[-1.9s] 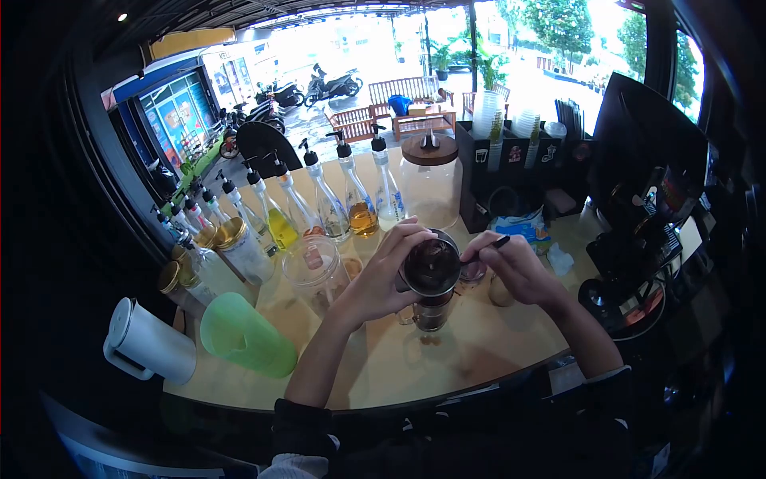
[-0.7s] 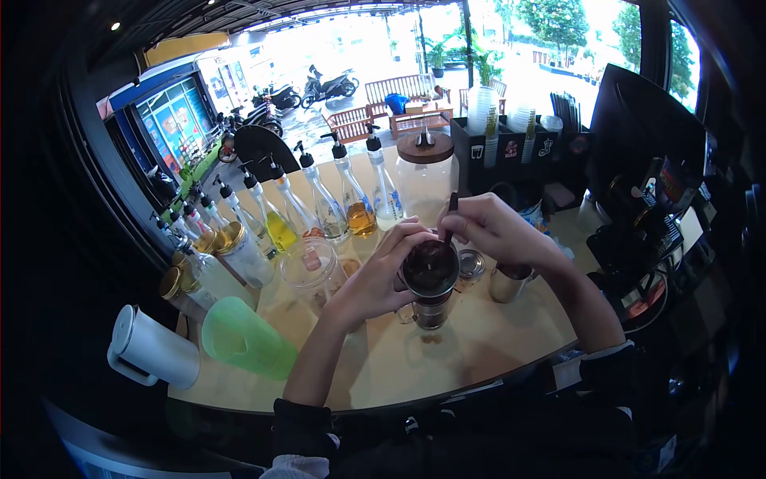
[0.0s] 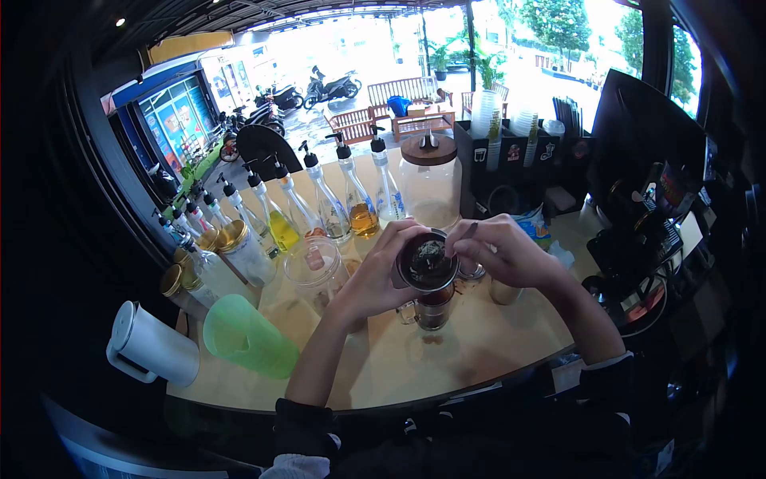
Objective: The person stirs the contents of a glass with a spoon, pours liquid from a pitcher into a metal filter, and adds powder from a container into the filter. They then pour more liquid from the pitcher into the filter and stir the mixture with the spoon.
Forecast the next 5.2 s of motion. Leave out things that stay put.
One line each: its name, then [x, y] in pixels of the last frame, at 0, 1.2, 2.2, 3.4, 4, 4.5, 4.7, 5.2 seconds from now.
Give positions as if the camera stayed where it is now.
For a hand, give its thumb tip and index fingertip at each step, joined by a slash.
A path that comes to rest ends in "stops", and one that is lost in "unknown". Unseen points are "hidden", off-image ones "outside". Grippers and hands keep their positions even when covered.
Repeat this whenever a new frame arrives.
metal spoon: [460, 243] [457, 221] [431, 239] [453, 229] [444, 235] [450, 237] [460, 234] [464, 225]
right hand: [457, 239]/[453, 247] [452, 218]/[448, 231] [428, 227]/[435, 233] [449, 227]/[449, 238] [441, 229]/[445, 241] [451, 225]/[447, 232] [460, 220]/[455, 230] [463, 223]/[460, 236]

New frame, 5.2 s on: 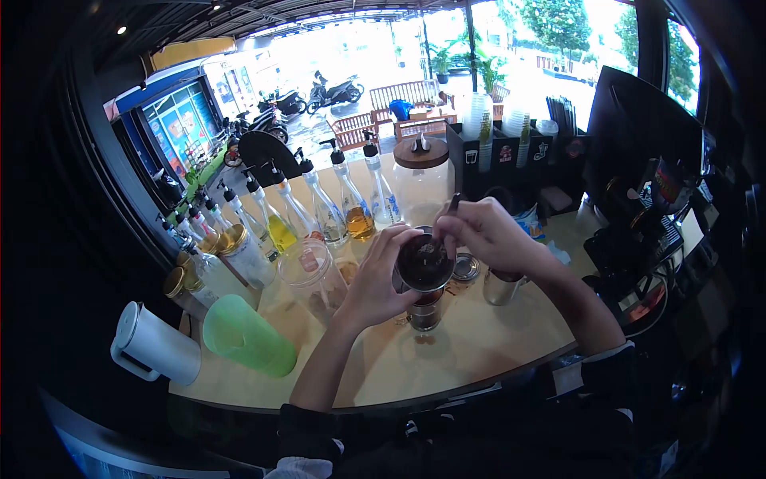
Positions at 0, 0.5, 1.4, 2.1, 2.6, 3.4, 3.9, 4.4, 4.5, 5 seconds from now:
metal spoon: [444, 225] [450, 237] [452, 259] [407, 249] [395, 252] [384, 258] [385, 255] [378, 255] stops
small steel pitcher: [502, 287] [502, 287] [502, 287] [504, 278] [503, 276] [459, 226] [455, 226] [451, 226] stops
left hand: [422, 285]/[416, 229] [423, 294]/[411, 241] [442, 287]/[406, 238] [415, 246]/[412, 241] [401, 245]/[396, 238] [386, 250]/[376, 245] [393, 248]/[386, 241] [380, 250]/[372, 240] [379, 249]/[372, 241] [383, 253]/[376, 246]
right hand: [441, 223]/[441, 235] [453, 220]/[450, 237] [454, 262]/[454, 255] [529, 263]/[527, 260] [522, 256]/[522, 263] [462, 196]/[470, 203] [450, 202]/[461, 200] [446, 202]/[456, 198] [444, 201]/[456, 197] [443, 197]/[455, 192]

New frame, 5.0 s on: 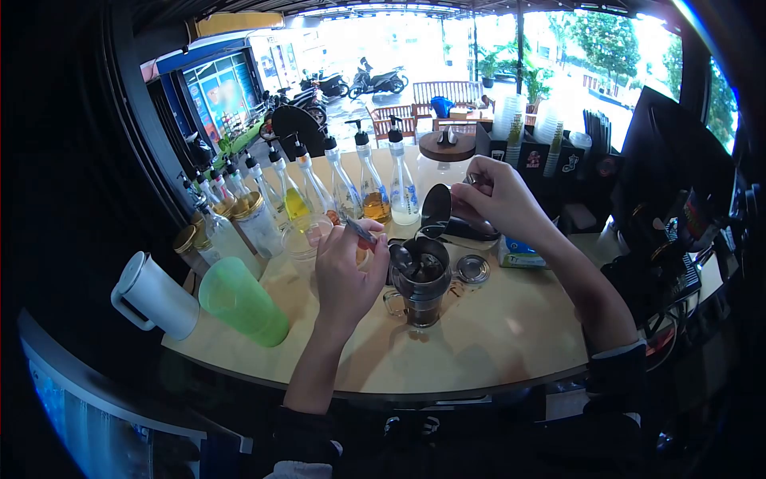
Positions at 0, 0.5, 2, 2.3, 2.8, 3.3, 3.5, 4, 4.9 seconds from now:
metal spoon: [376, 243] [376, 244] [378, 251] [381, 250] [393, 247] [397, 251] [399, 252] [449, 281] [436, 261]
small steel pitcher: [457, 214] [472, 213] [466, 213] [477, 217] [511, 257] [507, 289] [508, 292] [527, 289] [527, 289]
left hand: [382, 236]/[377, 227] [380, 238]/[374, 228] [384, 244]/[378, 234] [386, 243]/[380, 233] [396, 245]/[390, 238] [399, 250]/[393, 247] [403, 252]/[397, 248] [440, 271]/[444, 256] [427, 280]/[405, 226]
right hand: [455, 188]/[469, 186] [475, 186]/[487, 185] [464, 183]/[490, 188] [479, 188]/[502, 191] [523, 229]/[533, 240] [529, 271]/[532, 281] [532, 277]/[534, 283] [455, 288]/[447, 255] [444, 281]/[439, 270]

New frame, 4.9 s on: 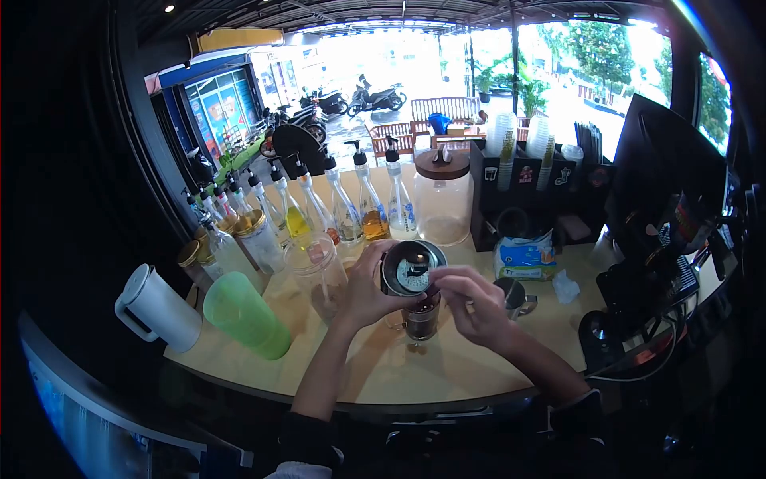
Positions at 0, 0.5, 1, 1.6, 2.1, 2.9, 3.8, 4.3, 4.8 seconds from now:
metal spoon: [430, 274] [426, 282] [446, 276] [442, 246] [439, 248] [432, 252] [426, 239] [432, 237] [415, 251]
left hand: [423, 294]/[401, 242] [420, 293]/[409, 237] [418, 297]/[414, 242] [415, 299]/[419, 245] [413, 301]/[421, 247] [418, 298]/[417, 242] [419, 296]/[408, 242] [418, 294]/[407, 240] [405, 295]/[416, 246]
right hand: [438, 294]/[433, 283] [439, 292]/[437, 286] [454, 271]/[441, 272] [443, 232]/[435, 244] [435, 240]/[431, 251] [431, 236]/[433, 245] [419, 228]/[421, 234] [432, 220]/[430, 236] [411, 246]/[414, 242]

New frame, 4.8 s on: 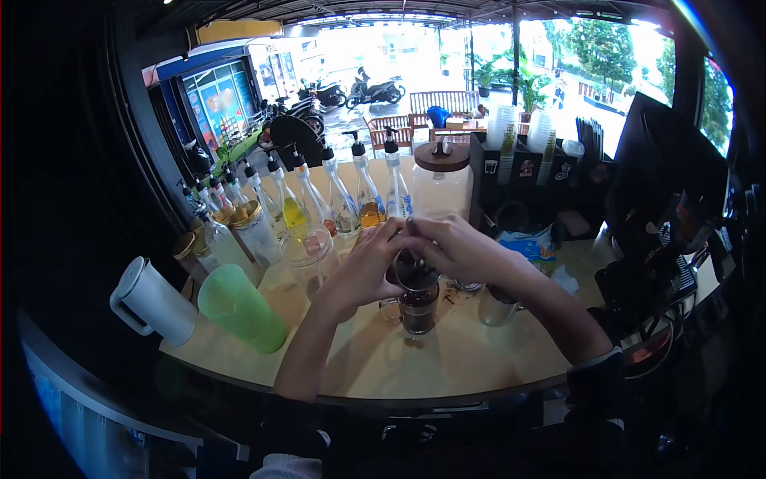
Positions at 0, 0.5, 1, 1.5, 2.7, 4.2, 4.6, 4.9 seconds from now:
metal spoon: [414, 243] [430, 238] [446, 242] [500, 273] [456, 317] [459, 336] stops
clear plastic powder container: [312, 263] [312, 263] [312, 263] [312, 263] [312, 263] [326, 281] [331, 284] [332, 285]
left hand: [403, 288]/[415, 238] [403, 291]/[415, 235] [410, 290]/[407, 232] [417, 281]/[395, 233] [425, 292]/[400, 246] [340, 316]/[312, 267] stops
right hand: [411, 237]/[414, 234] [425, 229]/[423, 239] [461, 218]/[448, 229] [515, 263]/[506, 269] [454, 349]/[457, 335] [329, 277]/[331, 267] [334, 283]/[333, 279] [333, 279]/[331, 281]

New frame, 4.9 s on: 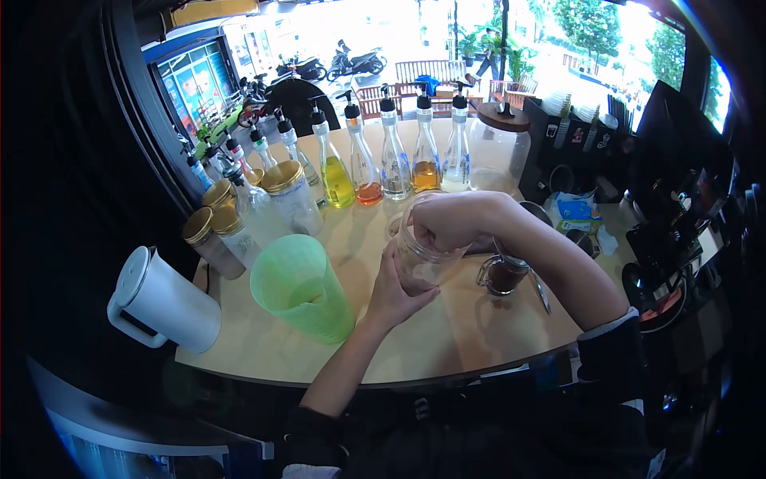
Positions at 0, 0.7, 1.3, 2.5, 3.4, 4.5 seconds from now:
clear plastic powder container: [426, 250] [428, 245] [421, 237] [395, 240] [396, 240] [404, 237]
white plastic spoon: hidden [435, 240] [444, 225] [556, 207] [565, 222] [504, 172]
right hand: [446, 241]/[439, 243] [450, 225]/[439, 228] [476, 209]/[464, 211] [580, 218]/[576, 212] [588, 235]/[585, 230] [548, 191]/[540, 180]

